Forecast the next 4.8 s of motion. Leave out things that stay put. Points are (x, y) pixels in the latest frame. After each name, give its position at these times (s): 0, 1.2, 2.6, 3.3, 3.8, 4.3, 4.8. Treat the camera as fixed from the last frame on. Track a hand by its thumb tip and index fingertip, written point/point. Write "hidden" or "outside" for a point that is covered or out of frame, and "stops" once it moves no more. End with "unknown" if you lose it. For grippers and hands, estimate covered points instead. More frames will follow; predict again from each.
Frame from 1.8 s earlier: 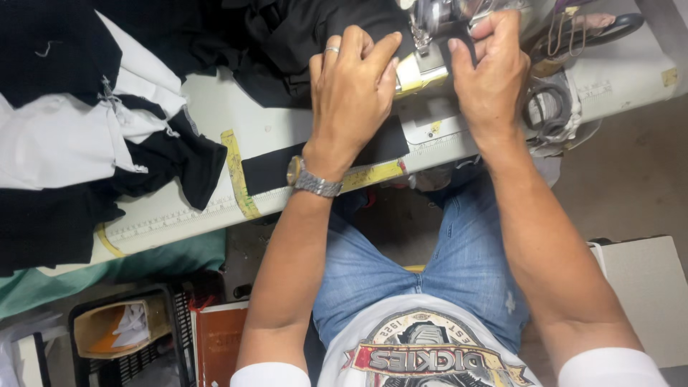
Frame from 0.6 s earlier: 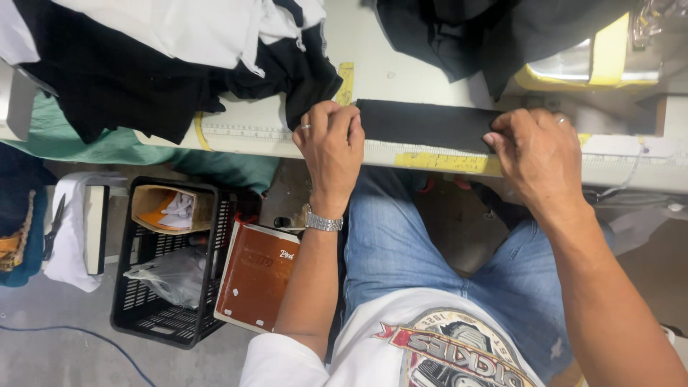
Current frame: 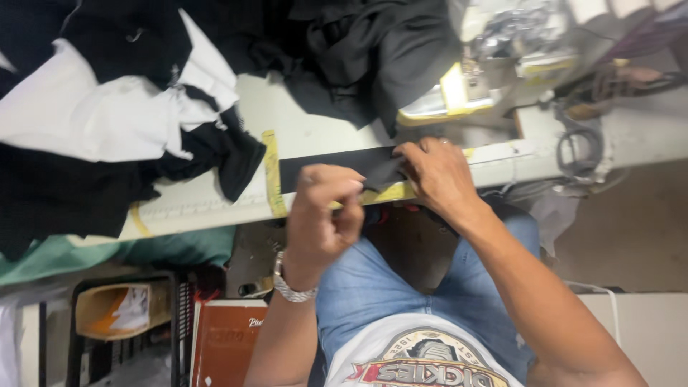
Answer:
black fabric strip: (382, 168) (499, 79) hidden hidden hidden hidden hidden
black fabric strip: (306, 169) (306, 169) (484, 100) (487, 80) (414, 58) (409, 61) (406, 58)
chain of black fabric pieces: (360, 59) (350, 62) (365, 30) (365, 30) (339, 18) (341, 33) (336, 23)
left hand: (356, 198)/(362, 192) (438, 90)/(444, 64) (443, 100)/(447, 97) (446, 97)/(452, 88) (414, 75)/(407, 54) (400, 92)/(394, 62) (405, 92)/(395, 68)
right hand: (405, 173)/(400, 158) (493, 86)/(515, 85) (495, 101)/(502, 97) (498, 86)/(518, 84) (581, 127)/(582, 127) outside outside

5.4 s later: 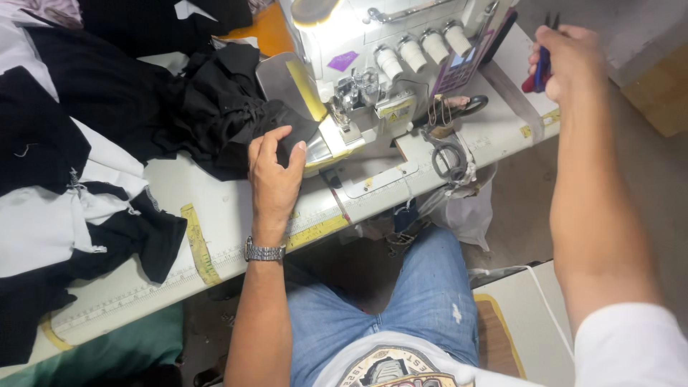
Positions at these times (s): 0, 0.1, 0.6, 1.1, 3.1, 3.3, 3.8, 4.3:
thread snips: (544, 56) (540, 50) (543, 33) (444, 184) hidden outside outside (676, 51)
black fabric strip: (292, 129) (293, 128) (292, 126) (299, 138) (275, 203) stops
chain of black fabric pieces: (224, 113) (223, 113) (224, 109) (218, 115) (235, 132) stops
left hand: (301, 153)/(290, 135) (301, 153)/(290, 134) (301, 154)/(292, 136) (307, 153)/(306, 146) (487, 158)/(490, 158) (570, 27)/(564, 17) outside outside
right hand: (539, 31)/(544, 30) (530, 28)/(537, 37) (542, 18)/(534, 14) (434, 198)/(434, 173) unknown

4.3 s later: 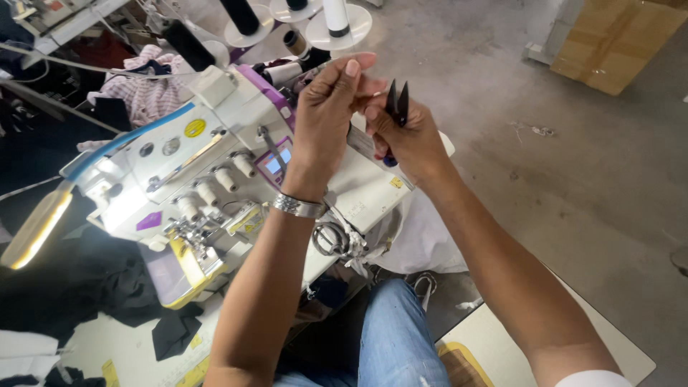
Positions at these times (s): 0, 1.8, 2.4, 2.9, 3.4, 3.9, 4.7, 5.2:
thread snips: (394, 118) hidden hidden hidden hidden hidden (276, 349) (211, 385)
black fabric strip: (176, 331) (176, 331) (176, 331) (176, 331) (176, 331) (176, 331) outside outside
chain of black fabric pieces: (124, 290) (124, 290) (124, 290) (124, 290) (124, 290) (124, 290) (131, 337) (149, 353)
right hand: (373, 113)/(368, 118) outside outside outside unknown

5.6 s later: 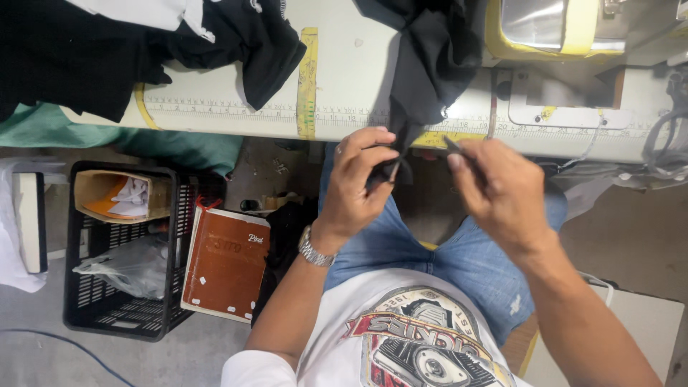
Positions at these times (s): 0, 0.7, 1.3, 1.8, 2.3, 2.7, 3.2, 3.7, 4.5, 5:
thread snips: (462, 159) (403, 190) (444, 171) (399, 179) (379, 187) (360, 179) (384, 143) (419, 119) (417, 102) (432, 106)
chain of black fabric pieces: (425, 81) (406, 114) (401, 123) (391, 143) (344, 185) (346, 193) (367, 177) (378, 108) (388, 140) hidden
left hand: (395, 168)/(399, 159) (379, 213)/(371, 191) (389, 198)/(388, 192) (394, 186)/(402, 161) (338, 207)/(337, 194) (353, 199)/(347, 170) (368, 194)/(370, 180) (373, 166)/(380, 151) (382, 169)/(385, 155) unknown
right hand: (447, 169)/(449, 154) (400, 200)/(404, 188) (440, 182)/(447, 168) (411, 193)/(410, 181) (383, 201)/(386, 187) (368, 191)/(371, 182) (389, 158)/(392, 145) (427, 139)/(426, 127) (424, 119)/(426, 108) (435, 130)/(432, 113)

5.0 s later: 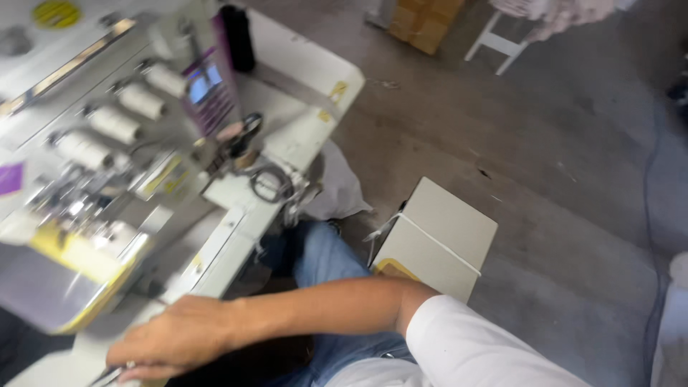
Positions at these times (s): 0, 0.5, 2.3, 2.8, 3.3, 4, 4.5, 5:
thread snips: (110, 375) hidden hidden hidden hidden outside outside outside
right hand: (134, 382)/(124, 368) (246, 346)/(234, 338) outside/(255, 385) unknown

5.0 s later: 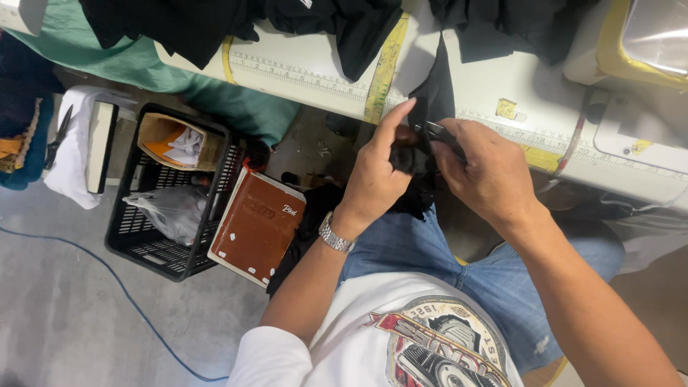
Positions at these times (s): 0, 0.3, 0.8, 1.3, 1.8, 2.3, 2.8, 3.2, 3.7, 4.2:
thread snips: (439, 133) (449, 133) (430, 140) (441, 108) (508, 105) (526, 153) (510, 171) (424, 200) (444, 199) (444, 183)
chain of black fabric pieces: (419, 134) (426, 136) (421, 146) (421, 139) (409, 191) (394, 202) (469, 173) (430, 170) (446, 169) (465, 148)
left hand: (417, 157)/(415, 110) (419, 145)/(429, 128) (409, 155)/(425, 144) (403, 160)/(413, 151) (395, 219)/(410, 197) (430, 78)/(426, 60) (406, 179)/(406, 177) (401, 195)/(402, 186) (417, 197)/(425, 184) (430, 202)/(436, 177)
right hand: (445, 148)/(445, 130) (453, 148)/(455, 140) (440, 151)/(444, 137) (454, 125)/(459, 119) (503, 121)/(520, 118) (517, 171)/(521, 152) (516, 195)/(521, 176) (429, 218)/(432, 203) (444, 214)/(444, 203) (446, 198)/(451, 187)

